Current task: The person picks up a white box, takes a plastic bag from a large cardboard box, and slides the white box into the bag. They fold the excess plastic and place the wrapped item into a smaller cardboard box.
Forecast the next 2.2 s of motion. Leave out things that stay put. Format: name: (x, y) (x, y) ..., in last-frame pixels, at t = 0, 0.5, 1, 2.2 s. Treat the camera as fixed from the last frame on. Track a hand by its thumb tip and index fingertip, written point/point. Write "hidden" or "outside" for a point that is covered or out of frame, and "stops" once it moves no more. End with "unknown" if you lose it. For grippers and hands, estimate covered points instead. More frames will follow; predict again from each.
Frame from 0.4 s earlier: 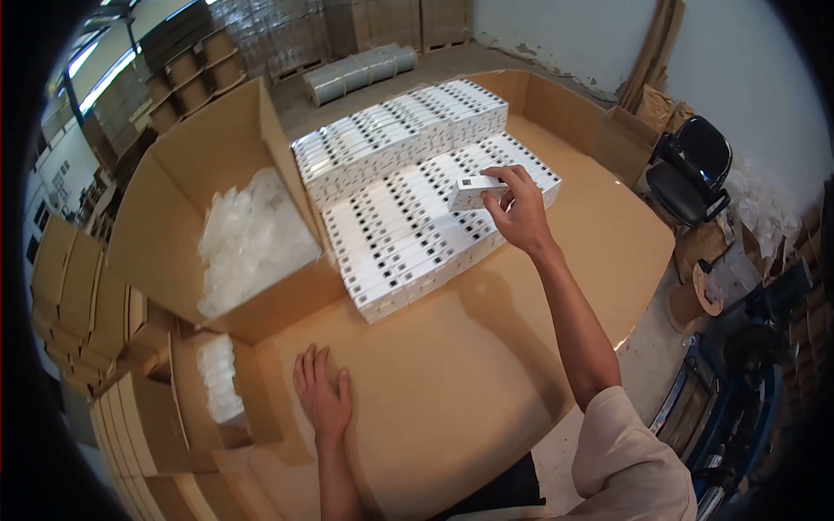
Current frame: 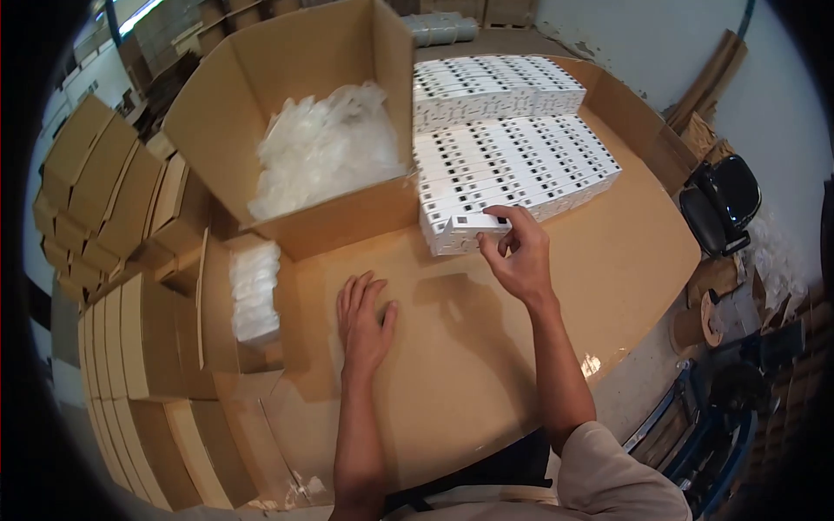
small white box: (480, 227) (393, 281) (374, 272) (379, 278)
left hand: (391, 305)/(382, 285) (363, 287)/(368, 284) (346, 282)/(346, 267) (357, 297)/(349, 280)
right hand: (484, 238)/(490, 216) (401, 290)/(405, 273) (399, 283)/(395, 271) (405, 285)/(412, 277)

